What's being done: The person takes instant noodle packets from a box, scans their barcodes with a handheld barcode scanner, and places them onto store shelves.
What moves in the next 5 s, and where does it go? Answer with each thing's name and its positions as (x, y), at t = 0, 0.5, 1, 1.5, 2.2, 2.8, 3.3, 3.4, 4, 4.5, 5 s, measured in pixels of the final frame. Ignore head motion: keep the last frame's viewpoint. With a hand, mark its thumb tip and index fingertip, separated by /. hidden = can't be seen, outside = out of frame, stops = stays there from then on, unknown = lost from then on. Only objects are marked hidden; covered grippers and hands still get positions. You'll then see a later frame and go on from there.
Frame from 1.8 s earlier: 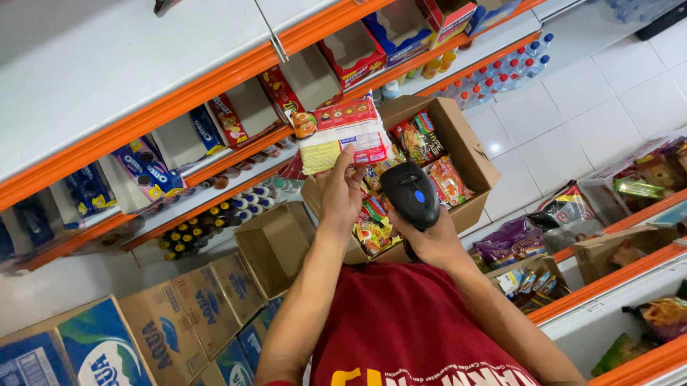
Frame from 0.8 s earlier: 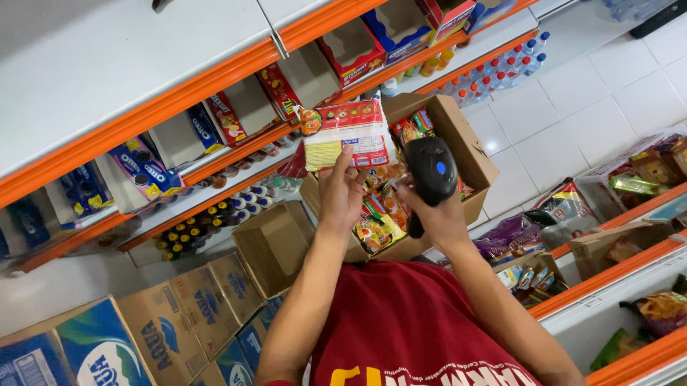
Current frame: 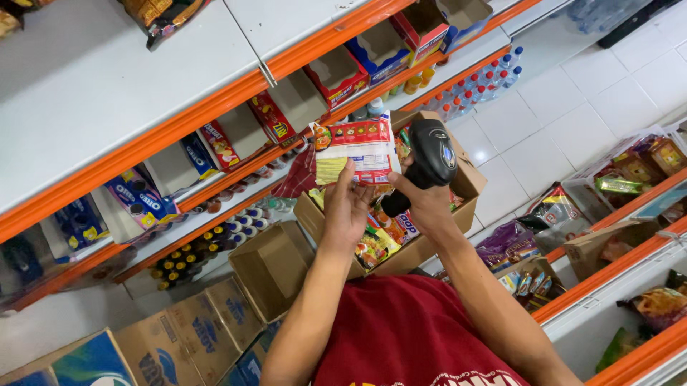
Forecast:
black handheld barcode scanner: (430, 154) (426, 152) (416, 156) (391, 204) (421, 169) (418, 127) (409, 121) (414, 124) (491, 125) (568, 81) outside
white and orange Mie Sedaap noodle packet: (354, 151) (344, 148) (336, 147) (317, 135) (345, 158) (338, 158) (329, 158) (335, 159) (421, 172) (497, 93) outside
left hand: (349, 163)/(356, 155) (354, 164)/(346, 151) (346, 160)/(342, 149) (329, 149)/(325, 137) (342, 167)/(324, 150) (269, 169)/(292, 146) (286, 167)/(306, 160) (290, 170)/(308, 161) (374, 176)/(384, 178) (457, 101)/(465, 106) outside
right hand: (390, 177)/(406, 164) (386, 175)/(400, 164) (379, 175)/(391, 166) (370, 223)/(371, 215) (393, 187)/(396, 175) (383, 158)/(394, 135) (380, 144)/(388, 126) (383, 145)/(394, 130) (460, 150)/(470, 137) (540, 102)/(546, 87) outside

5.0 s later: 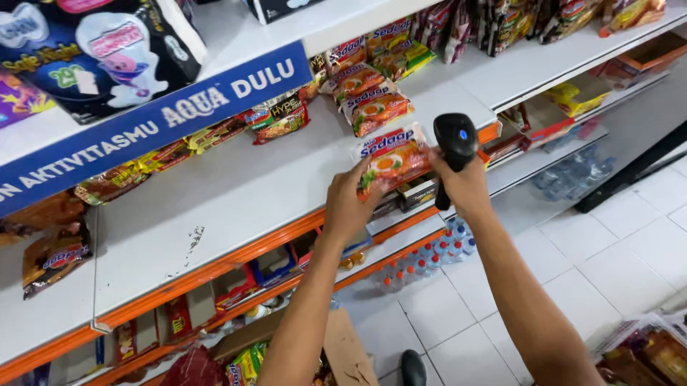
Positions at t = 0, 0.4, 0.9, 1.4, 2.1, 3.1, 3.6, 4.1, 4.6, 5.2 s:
black handheld barcode scanner: (455, 142) (433, 129) (430, 151) (323, 340) (305, 363) (292, 349) (302, 345) (283, 339) (272, 336) (270, 347)
white and orange Mie Sedaap noodle packet: (393, 158) (391, 139) stops
left hand: (382, 190)/(365, 154) (392, 164)/(381, 143) (378, 182)/(372, 164) outside outside outside outside/(276, 372) outside/(244, 380) outside outside/(221, 384)
right hand: (430, 158)/(433, 155) (430, 151)/(441, 136) (427, 163)/(435, 135) (320, 364)/(326, 359) (303, 385)/(308, 370) (291, 384)/(298, 345) (294, 376)/(301, 366) (276, 371)/(278, 358) (260, 372)/(263, 357) (264, 375)/(260, 364)

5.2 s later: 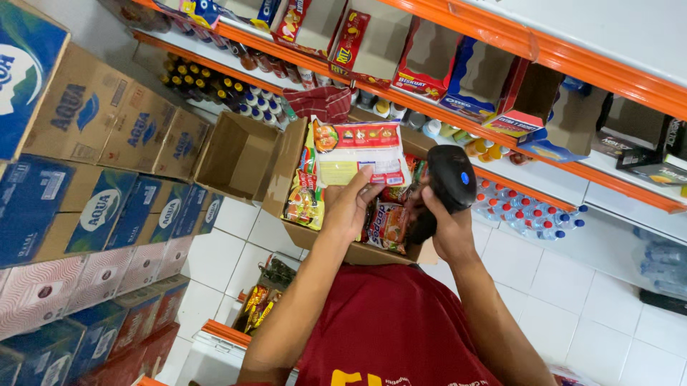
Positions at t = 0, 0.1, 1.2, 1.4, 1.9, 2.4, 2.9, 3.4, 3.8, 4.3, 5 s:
black handheld barcode scanner: (451, 179) (439, 192) (454, 167) (463, 162) (449, 164) (504, 182) (664, 236) outside outside outside (563, 200)
white and orange Mie Sedaap noodle packet: (360, 153) (355, 146) (371, 156) (368, 156) (355, 150) (417, 163) (563, 211) outside outside outside outside
left hand: (367, 170)/(367, 159) (364, 165)/(364, 155) (373, 172)/(378, 161) (364, 169)/(369, 159) (359, 167)/(359, 154) (430, 185)/(415, 163) (565, 243)/(581, 187) outside outside outside (504, 219)/(505, 215)
right hand: (425, 194)/(426, 181) (416, 209)/(417, 197) (414, 184)/(419, 182) (424, 177)/(435, 166) (408, 186)/(415, 173) (460, 192)/(470, 184) (607, 237)/(643, 207) outside outside outside (539, 212)/(544, 201)

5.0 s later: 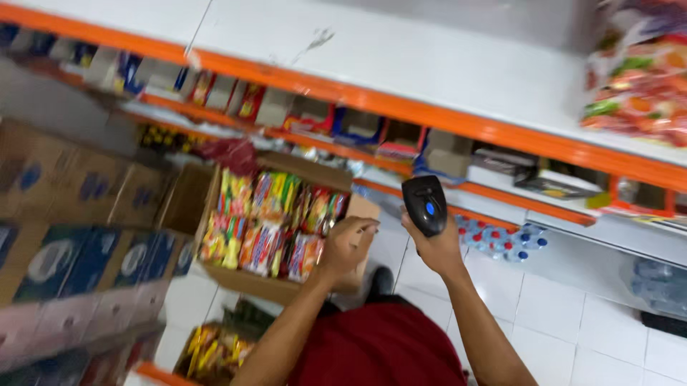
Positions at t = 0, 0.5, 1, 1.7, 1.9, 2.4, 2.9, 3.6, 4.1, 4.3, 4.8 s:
black handheld barcode scanner: (425, 205) (347, 213) (347, 212) (321, 190) (325, 192) (336, 184) (326, 188) (297, 218) (317, 199) (347, 186) (519, 214)
white and orange Mie Sedaap noodle packet: (262, 248) (262, 248) (263, 215) (262, 221) (262, 202) (263, 188) (252, 188) (232, 182) (233, 191) (270, 196) (433, 208)
left hand: (371, 226)/(373, 223) (291, 244)/(287, 233) (274, 233)/(257, 210) (242, 219)/(254, 195) (237, 216)/(243, 195) (264, 207)/(257, 194) (266, 202)/(265, 191) (250, 196)/(245, 186) (256, 204)/(224, 193) (290, 220)/(269, 204) (406, 235)/(406, 191)
right hand: (404, 217)/(411, 207) (335, 226)/(337, 218) (336, 224)/(338, 219) (303, 212)/(313, 197) (301, 209)/(313, 192) (311, 199)/(322, 188) (300, 203)/(311, 192) (281, 236)/(285, 229) (297, 214)/(298, 205) (326, 206)/(334, 184) (472, 223)/(501, 202)

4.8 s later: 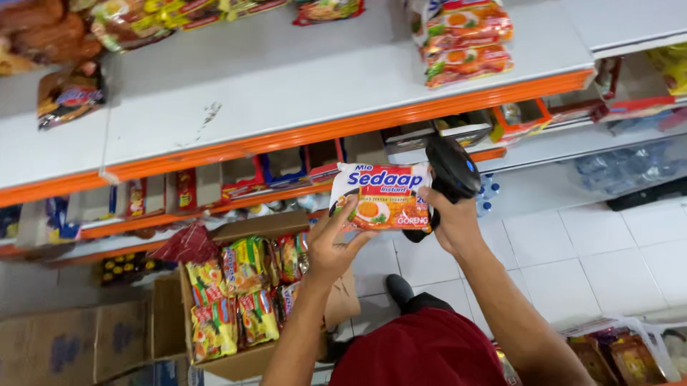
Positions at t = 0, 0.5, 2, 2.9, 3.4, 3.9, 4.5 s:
black handheld barcode scanner: (452, 168) (589, 61) (540, 84) (322, 257) (325, 242) (302, 224) (302, 220)
white and orange Mie Sedaap noodle packet: (383, 197) (507, 68) (510, 22) hidden hidden hidden hidden
white and orange Mie Sedaap noodle packet: (289, 302) (289, 302) (289, 302) (300, 280) (292, 274) (270, 264) (252, 254)
left hand: (375, 232)/(354, 195) (491, 102)/(474, 67) (435, 138)/(428, 123) (322, 292)/(290, 279) (300, 285)/(268, 264) (265, 274)/(264, 261) (258, 268)/(257, 254)
right hand: (422, 195)/(434, 167) (531, 93)/(550, 65) (522, 100)/(552, 63) (320, 274)/(323, 269) (316, 257)/(317, 248) (294, 257)/(292, 233) (291, 251)/(293, 235)

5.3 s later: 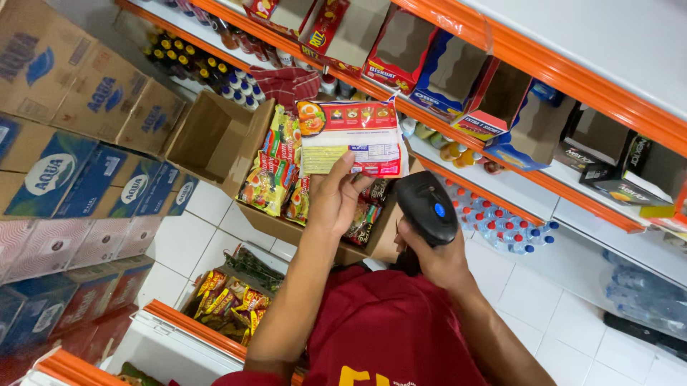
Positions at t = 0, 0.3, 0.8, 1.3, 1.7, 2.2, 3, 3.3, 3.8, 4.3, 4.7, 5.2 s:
black handheld barcode scanner: (426, 208) (421, 213) (421, 217) (449, 169) (450, 164) (423, 205) (469, 191) (524, 202) outside outside outside outside
white and orange Mie Sedaap noodle packet: (351, 138) (355, 138) (360, 140) (364, 146) (366, 149) (339, 135) (398, 172) (488, 183) outside outside outside outside
left hand: (349, 158)/(347, 139) (350, 157)/(349, 138) (347, 155)/(352, 140) (365, 167)/(362, 148) (365, 166)/(361, 149) (342, 154)/(333, 136) (378, 183)/(370, 155) (430, 205)/(463, 184) (581, 223)/(622, 178) outside outside outside
right hand: (404, 223)/(405, 217) (398, 233)/(400, 225) (398, 236)/(401, 230) (408, 186)/(419, 175) (404, 179)/(421, 164) (400, 222)/(400, 213) (434, 208)/(438, 184) (468, 213)/(498, 187) (656, 239)/outside outside outside outside

